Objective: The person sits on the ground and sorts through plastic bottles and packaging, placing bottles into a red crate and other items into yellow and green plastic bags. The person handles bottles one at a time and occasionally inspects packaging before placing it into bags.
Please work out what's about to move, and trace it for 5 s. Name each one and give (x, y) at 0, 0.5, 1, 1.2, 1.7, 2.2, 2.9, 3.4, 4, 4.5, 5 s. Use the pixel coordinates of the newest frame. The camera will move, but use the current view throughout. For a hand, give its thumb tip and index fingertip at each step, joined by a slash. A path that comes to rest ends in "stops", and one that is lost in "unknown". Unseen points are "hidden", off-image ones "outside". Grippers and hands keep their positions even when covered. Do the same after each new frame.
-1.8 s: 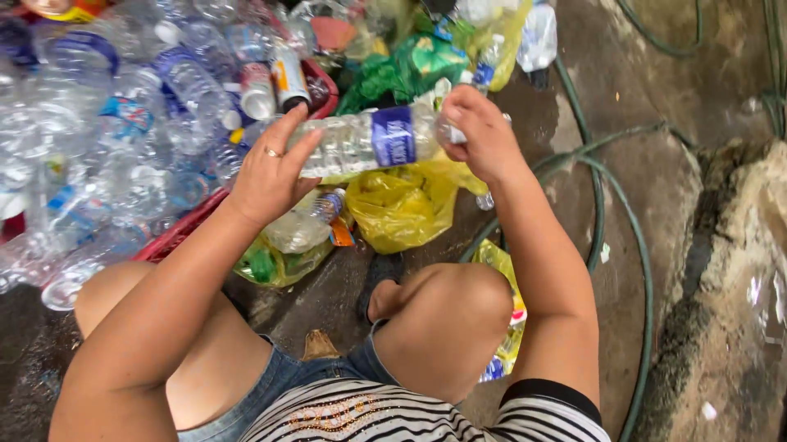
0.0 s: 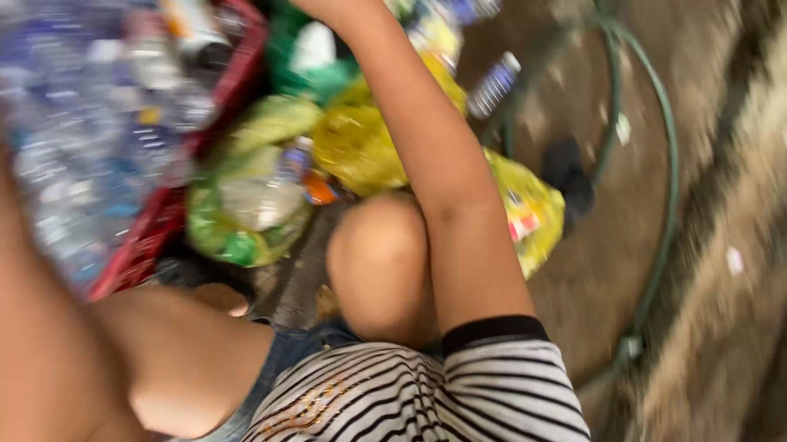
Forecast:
small water bottle with purple label: hidden (458, 260) (457, 257) (471, 237) (504, 222) (510, 227) (524, 241) (540, 257) stops
clear bag of orange wrappers: (433, 37) (433, 37) (433, 37) (433, 37) (433, 37) (433, 37) (433, 37) (382, 65) (357, 194) (353, 201) (329, 215)
yellow plastic bag with handles: (369, 135) (369, 135) (369, 135) (369, 135) (369, 135) (338, 142) (353, 185) (358, 194) (350, 211) (361, 193) (351, 176)

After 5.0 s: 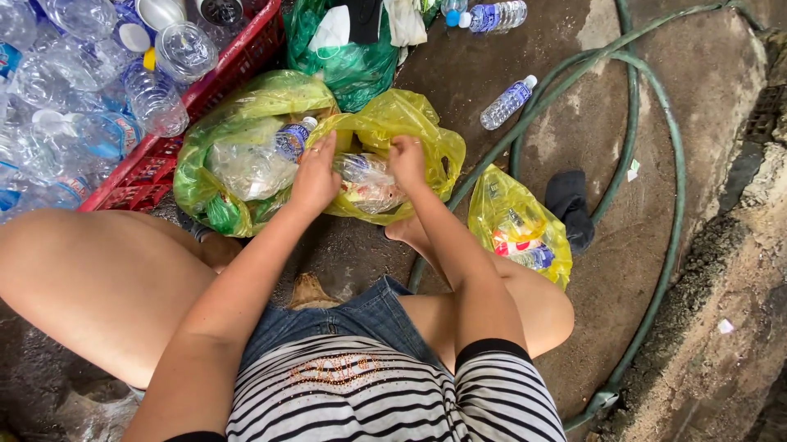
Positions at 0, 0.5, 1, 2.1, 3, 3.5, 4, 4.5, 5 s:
clear bag of orange wrappers: (366, 184) (374, 193) (380, 214) (368, 234) (368, 234) (368, 234) hidden hidden hidden
yellow plastic bag with handles: (393, 153) (392, 164) (404, 186) (396, 161) (404, 194) (418, 188) (403, 209) (379, 238) (337, 233)
left hand: (328, 173)/(332, 132) (336, 187)/(333, 130) (377, 220)/(378, 181) (318, 130)/(282, 107) (373, 241)/(384, 198) (376, 193)/(378, 180) (383, 191)/(376, 190) (376, 243)/(369, 236) (122, 272)/(56, 288)
right hand: (391, 147)/(392, 139) (409, 132)/(412, 136) (422, 140)/(424, 135) (512, 90)/(506, 95) (557, 179)/(568, 150) (611, 272)/(602, 268) (500, 299)/(507, 282) (504, 257)/(507, 246) (262, 167)/(259, 164)

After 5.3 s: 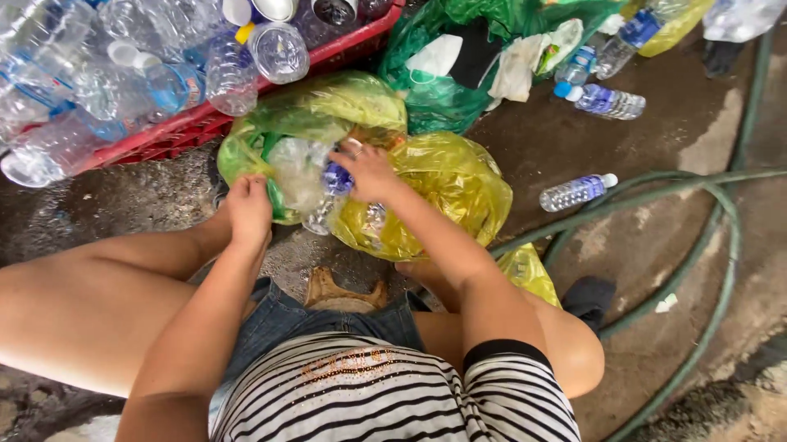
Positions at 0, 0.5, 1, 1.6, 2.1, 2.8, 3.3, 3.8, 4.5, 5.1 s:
yellow plastic bag with handles: (428, 196) (428, 196) (428, 196) (428, 196) (428, 196) (428, 196) (428, 196) (428, 196) (428, 196) (426, 216)
yellow-green bag of trash: (301, 145) (301, 147) (349, 193) (338, 191) (326, 169) (378, 187) (609, 154) (737, 198) (642, 191) (670, 200)
clear bottle with purple label and white cap: (332, 184) (412, 121) (495, 82) (417, 94) (383, 135) (458, 157) outside (751, 214) (724, 211) (479, 231)
left hand: (260, 176)/(265, 178) (273, 164)/(258, 155) (334, 200)/(306, 202) (314, 198)/(294, 197) (304, 181)/(308, 184) (354, 167)/(355, 160) (684, 156)/(699, 140) (739, 190)/(734, 188) (395, 186)/(377, 143) (343, 174)/(342, 185)
right hand: (353, 188)/(333, 156) (400, 146)/(412, 116) (462, 87)/(493, 64) (400, 98)/(429, 60) (393, 149)/(398, 137) (388, 158)/(370, 146) (619, 147)/(600, 135) unknown

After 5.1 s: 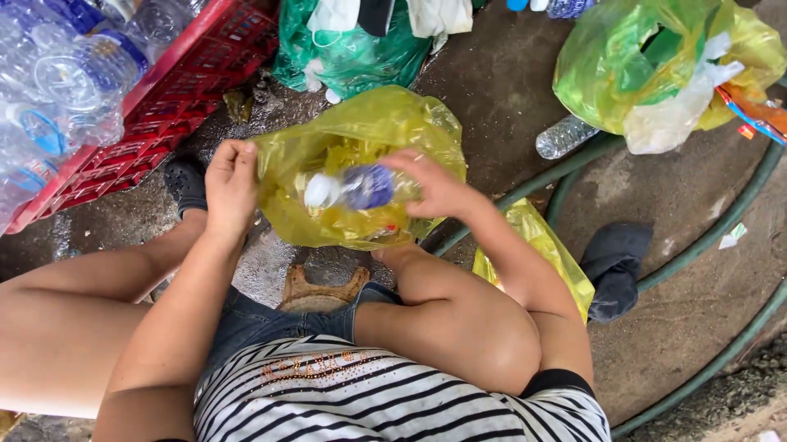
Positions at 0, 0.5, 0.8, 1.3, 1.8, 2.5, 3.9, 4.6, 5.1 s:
yellow plastic bag with handles: (363, 166) (382, 155) (383, 151) (370, 153) (505, 138) (470, 147) (490, 325) stops
yellow plastic bag: hidden hidden hidden hidden (300, 89) (306, 145) (365, 134) (383, 134) (253, 148)
clear bottle with purple label and white cap: (363, 188) (377, 127) (419, 166) (443, 128) (694, 59) (556, 68) (463, 65) (467, 78) (340, 170)
left hand: (250, 148)/(255, 159) (283, 151)/(271, 146) (359, 219)/(362, 189) (323, 143)/(334, 146) (178, 100)/(198, 89) (398, 151)/(387, 91) (284, 125)/(245, 84) (343, 133)/(340, 125) (284, 119)/(291, 95)
right hand: (406, 197)/(382, 153) (411, 147)/(402, 97) (462, 193)/(434, 160) (451, 167)/(455, 134) (656, 119)/(710, 90) (531, 138)/(543, 75) (428, 141)/(446, 74) (418, 124)/(467, 70) (340, 197)/(342, 145)

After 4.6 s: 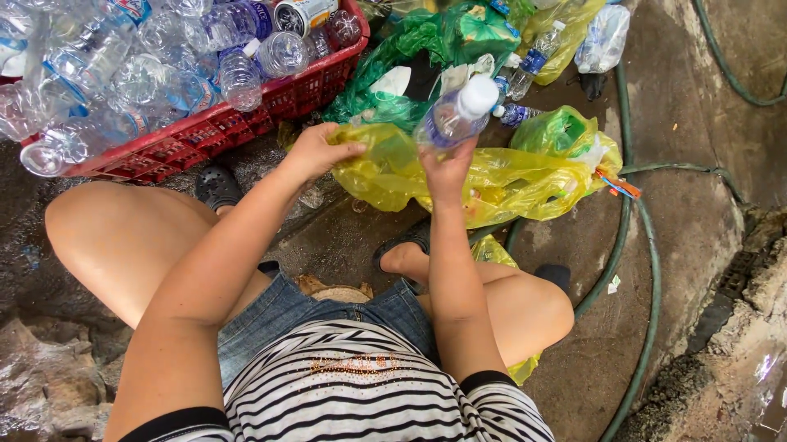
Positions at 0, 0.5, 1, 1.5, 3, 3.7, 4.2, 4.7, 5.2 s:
clear bag of orange wrappers: (451, 182) (451, 182) (451, 182) (430, 207) (417, 206) (402, 210) (420, 211) (398, 199) (392, 213)
yellow plastic bag with handles: (516, 182) (516, 182) (516, 182) (473, 184) (446, 189) stops
yellow plastic bag: (375, 166) (275, 152) (335, 156) (326, 151) (327, 120) stops
clear bottle with purple label and white cap: (453, 119) (338, 187) (342, 169) (351, 158) hidden hidden hidden hidden hidden
small water bottle with purple label: hidden hidden hidden hidden (405, 192) (398, 196) (411, 197) (385, 194) (384, 212)
left hand: (356, 149)/(353, 145) (322, 124)/(329, 111) (308, 123)/(308, 102) (325, 136)/(317, 108) (405, 204)/(394, 207) (389, 206)/(392, 207) (395, 228)/(400, 224) (362, 193)/(360, 169) (371, 197)/(373, 197)
right hand: (416, 147)/(452, 115) (334, 210)/(344, 167) (370, 190)/(373, 163) (399, 205)/(403, 190) (420, 183)/(422, 183) (395, 209)/(414, 188) (400, 202)/(422, 187) (409, 200)/(404, 185) (399, 195)/(403, 195)

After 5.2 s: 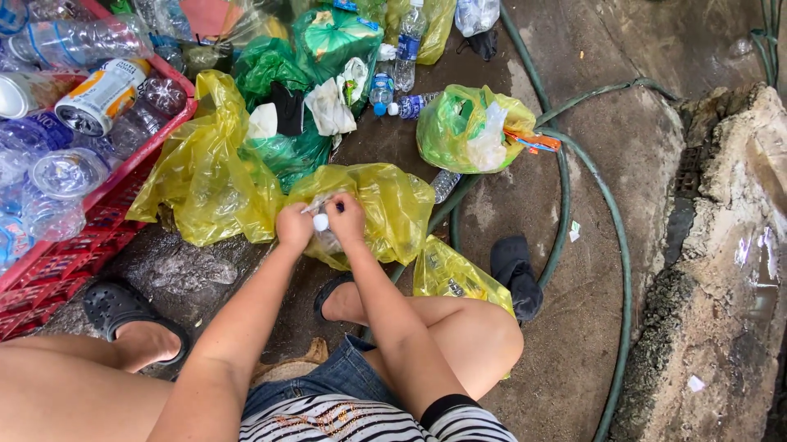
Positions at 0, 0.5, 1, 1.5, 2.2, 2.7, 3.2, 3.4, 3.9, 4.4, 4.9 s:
clear bag of orange wrappers: (323, 230) (339, 233) (346, 212) (346, 212) (346, 212) (346, 212) (328, 226) (318, 221) (346, 208) (347, 189) (347, 189)
yellow plastic bag with handles: (366, 211) (366, 211) (366, 211) (366, 211) (366, 211) (347, 198) (342, 212) (344, 195) (375, 194) (382, 188) (382, 188)
yellow plastic bag: (209, 169) (209, 169) (209, 169) (214, 167) (225, 202) (224, 237) (237, 231) stops
small water bottle with purple label: (322, 225) (350, 202) (389, 146) (255, 190) (245, 210) (230, 224) hidden hidden hidden hidden hidden
small water bottle with purple label: (444, 184) (444, 184) (444, 184) (444, 184) (444, 184) (444, 184) (444, 184) (444, 184) (444, 184) (487, 129) (469, 185)
left hand: (307, 212)/(310, 211) (312, 219)/(304, 207) (273, 122)/(219, 99) (225, 169)/(213, 164) (156, 195)/(132, 176) (231, 218)/(208, 184) (305, 239)/(289, 222) (304, 234)/(297, 211) (327, 225)/(327, 203) (295, 271)/(242, 235) (226, 289)/(225, 291)
right hand: (332, 203)/(336, 201) (339, 213)/(343, 191) (429, 142)/(430, 138) (248, 193)/(251, 170) (346, 152)/(346, 137) (408, 208)/(416, 195) (374, 190)/(368, 186) (385, 156)/(386, 113) (461, 177)/(473, 187) (478, 181)/(466, 182) (500, 221)/(514, 188)

